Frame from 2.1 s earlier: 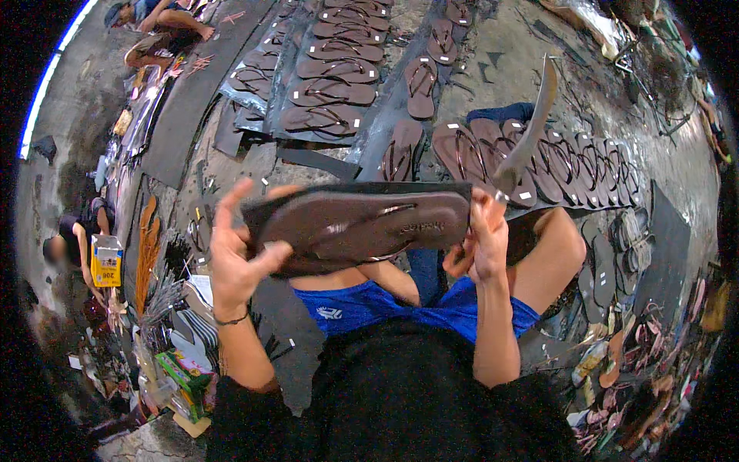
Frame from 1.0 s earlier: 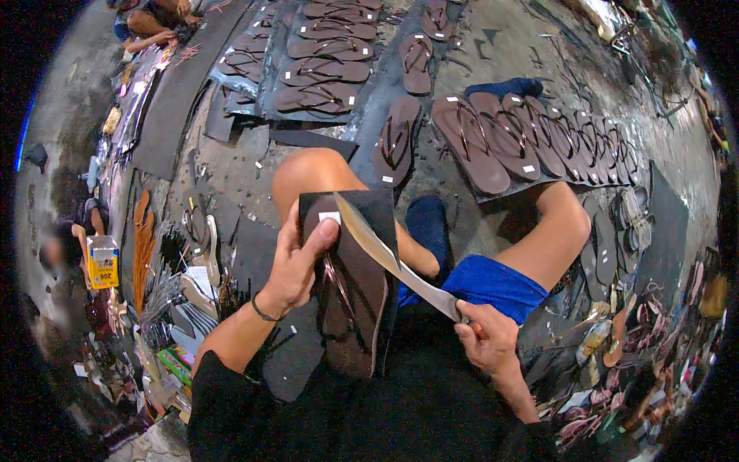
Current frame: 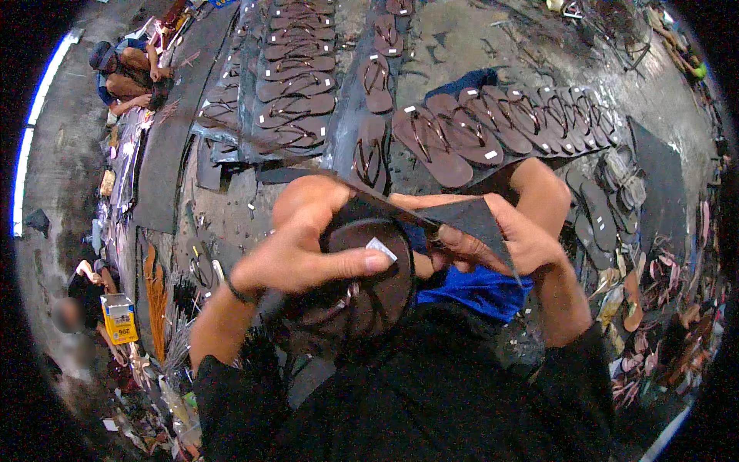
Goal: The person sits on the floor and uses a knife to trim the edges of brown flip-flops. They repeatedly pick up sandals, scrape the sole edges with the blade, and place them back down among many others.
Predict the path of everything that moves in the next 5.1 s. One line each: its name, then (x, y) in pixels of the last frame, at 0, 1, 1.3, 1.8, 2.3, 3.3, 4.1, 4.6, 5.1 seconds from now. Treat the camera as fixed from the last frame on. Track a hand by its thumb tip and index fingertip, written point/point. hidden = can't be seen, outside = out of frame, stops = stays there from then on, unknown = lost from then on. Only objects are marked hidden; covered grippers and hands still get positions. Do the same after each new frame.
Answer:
long curved knife: (364, 194) (442, 262) (424, 259) (398, 275) (346, 195) (379, 261) (343, 254) (377, 164) (407, 253)
brown flip-flop: (352, 283) (378, 198) (379, 227) (358, 246) (349, 249) (317, 294) (346, 307) (337, 241) (345, 234)
left hand: (372, 256)/(367, 222) (359, 216)/(372, 202) (366, 254)/(373, 242) (345, 280)/(366, 267) (345, 279)/(369, 263) (299, 223)/(306, 214) (371, 283)/(374, 265) (346, 268)/(374, 253) (355, 237)/(370, 227)
right hand: (444, 241)/(401, 206) (469, 323)/(479, 304) (468, 320)/(474, 300) (450, 324)/(450, 303) (397, 251)/(394, 220) (441, 308)/(440, 289) (426, 272)/(410, 244) (437, 256)/(418, 223) (454, 312)/(462, 289)

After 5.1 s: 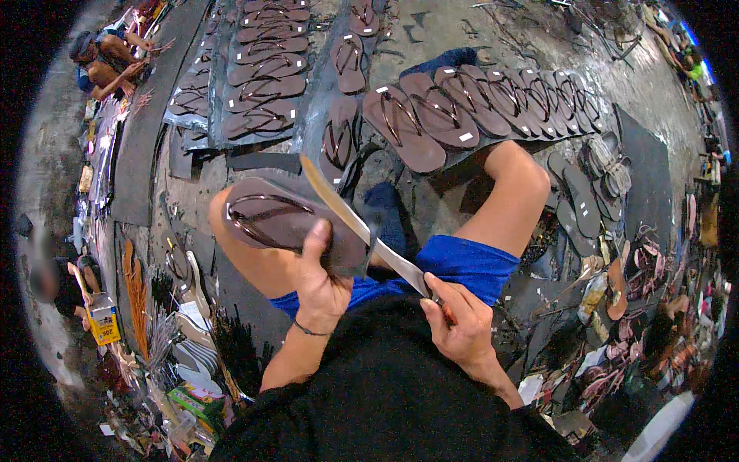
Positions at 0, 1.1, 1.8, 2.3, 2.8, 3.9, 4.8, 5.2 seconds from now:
long curved knife: (369, 239) (302, 193) (343, 249) (334, 267) (277, 193) (417, 189) (394, 222) (382, 234)
brown flip-flop: (297, 222) (306, 248) (294, 278) (302, 296) (325, 291) outside stops
brown flip-flop: (403, 129) (403, 129) (403, 129) (403, 129) (403, 129) (354, 131) (368, 157) (368, 157)
rubber strip with brown flip-flops: (523, 102) (523, 102) (523, 102) (523, 102) (523, 102) (502, 103) (504, 109) (509, 109)
left hand: (314, 224)/(330, 213) (313, 255)/(334, 257) (239, 198)/(256, 196) (255, 231)/(266, 222) (305, 237)/(307, 216) (360, 136)/(372, 145) (376, 165)/(392, 173) (374, 168)/(387, 172)
right hand: (423, 301)/(430, 277) (353, 236)/(351, 214) (406, 306)/(407, 282) (410, 307)/(411, 280) (338, 227)/(337, 204) (423, 257)/(433, 239) (401, 216)/(412, 203) (397, 209)/(398, 203)

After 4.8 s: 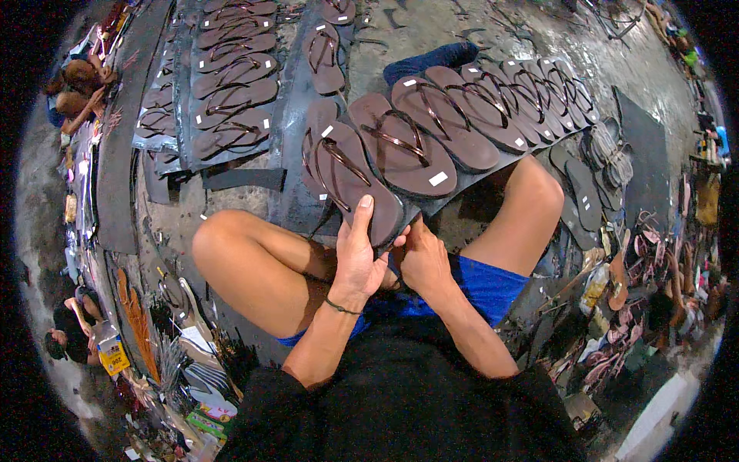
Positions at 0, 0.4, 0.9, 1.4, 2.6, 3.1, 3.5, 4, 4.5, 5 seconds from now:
long curved knife: (390, 245) (379, 263) (363, 288) (344, 317) (325, 276) (315, 298) (289, 281) (469, 235) (384, 281) (324, 292)
brown flip-flop: (356, 185) (355, 184) (319, 219) (281, 269) (280, 331) (300, 345) (313, 353) (256, 215) (281, 257) (285, 293)
left hand: (365, 196)/(384, 200) (364, 198)/(379, 199) (335, 264)/(351, 241) (284, 297)/(309, 291) (201, 266)/(211, 248) (241, 282)/(241, 269) (295, 312)/(285, 289) (280, 272)/(283, 242) (314, 272)/(325, 249) (336, 335)/(324, 304)
right hand: (397, 238)/(408, 222) (390, 223)/(391, 215) (340, 153)/(340, 147) (426, 350)/(417, 330) (406, 329)/(403, 307) (391, 340)/(389, 316) (384, 320)/(382, 289) (475, 249)/(473, 219) (439, 336)/(445, 316) (389, 335)/(390, 313)

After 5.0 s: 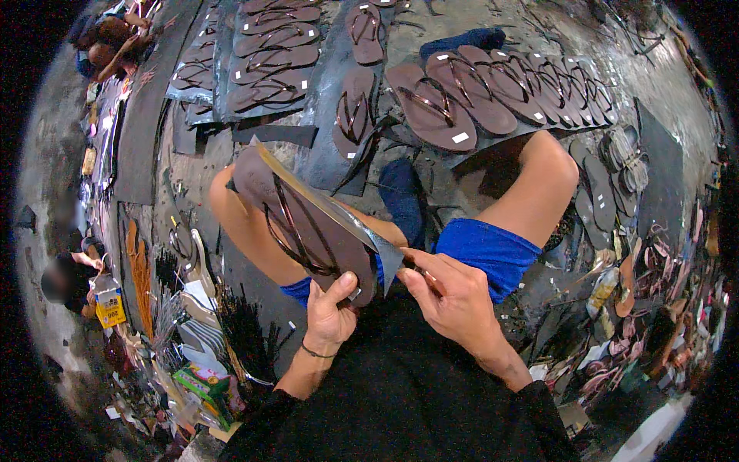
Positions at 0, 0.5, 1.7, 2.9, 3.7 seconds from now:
long curved knife: (346, 222) (360, 116) (330, 237) (394, 227) (333, 235)
brown flip-flop: (305, 225) (359, 268) (328, 300) (330, 208) (319, 223)
left hand: (350, 275)/(341, 244) (367, 347)/(372, 304) (330, 259)/(336, 225) (344, 213)/(360, 204) (323, 251)/(344, 244)
right hand: (405, 276)/(408, 253) (365, 212)/(375, 199) (448, 273)/(436, 244) (445, 290)/(454, 266) (392, 282)/(392, 258)

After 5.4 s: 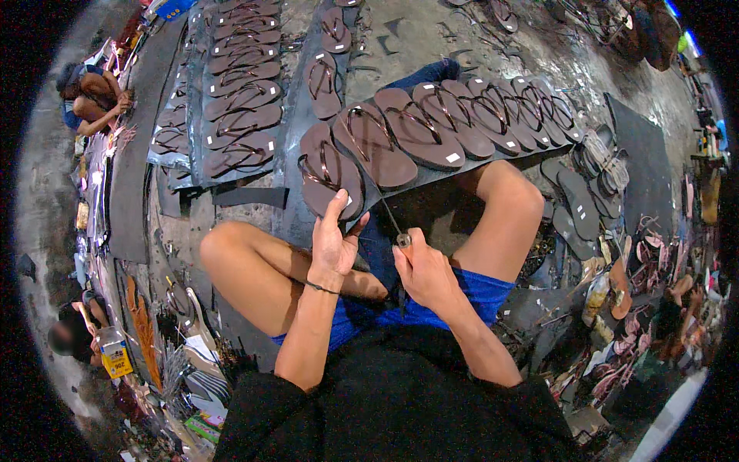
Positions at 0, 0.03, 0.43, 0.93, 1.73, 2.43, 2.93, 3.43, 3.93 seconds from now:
long curved knife: (387, 211) (387, 208) (376, 193) hidden hidden (328, 318) (295, 285) (312, 180) (361, 234)
brown flip-flop: (331, 173) (331, 172) (330, 171) (327, 171) (275, 195) (284, 333) (308, 344) (267, 275) (286, 226)
left hand: (338, 192)/(343, 187) (339, 192)/(344, 188) (339, 195)/(346, 192) (336, 197)/(343, 193) (266, 286)/(226, 253) (238, 285)/(243, 268) (296, 307)/(291, 273) (302, 365)/(288, 323) (289, 241)/(301, 223)
right hand: (397, 251)/(409, 242) (396, 248)/(409, 239) (381, 224)/(392, 217) (372, 208)/(367, 194) (322, 156)/(331, 148) (394, 353)/(392, 334) (374, 320)/(373, 292) (387, 268)/(359, 229) (413, 303)/(416, 276)

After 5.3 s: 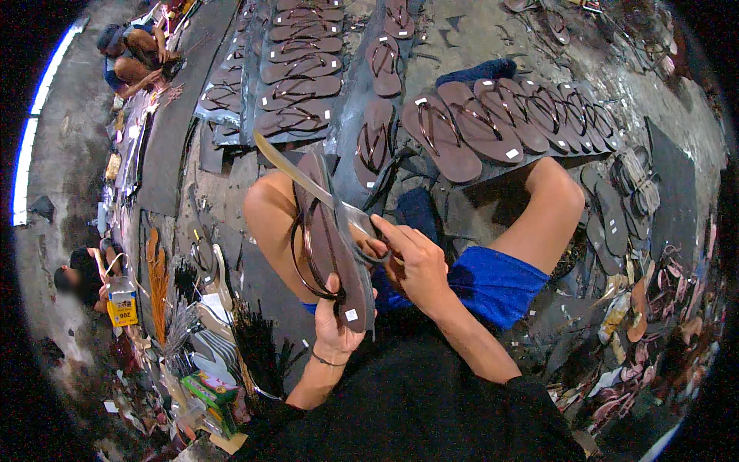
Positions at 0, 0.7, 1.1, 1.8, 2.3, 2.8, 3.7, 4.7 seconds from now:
long curved knife: (335, 202) (396, 144) (377, 275) (454, 199) (427, 255) (401, 281) (547, 112) (446, 200)
brown flip-flop: (335, 243) (319, 287) (301, 297) (314, 262) (355, 207) (360, 237) outside outside
brown flip-flop: (441, 139) (441, 139) (441, 139) (441, 139) (441, 139) (441, 139) (441, 139) (411, 144)
left hand: (320, 274)/(351, 266) (300, 209)/(313, 206) (302, 239)/(321, 232) (301, 243)/(326, 215) (358, 207)/(374, 200) (339, 252)/(356, 239) (457, 148)/(466, 150) (417, 155)/(425, 161)
right hand: (388, 255)/(381, 219) (430, 242)/(435, 220) (435, 311)/(444, 288) (468, 197)/(454, 180) (467, 320)/(476, 300) (451, 330)/(460, 310) (512, 160)/(507, 154) (442, 214)/(453, 208)

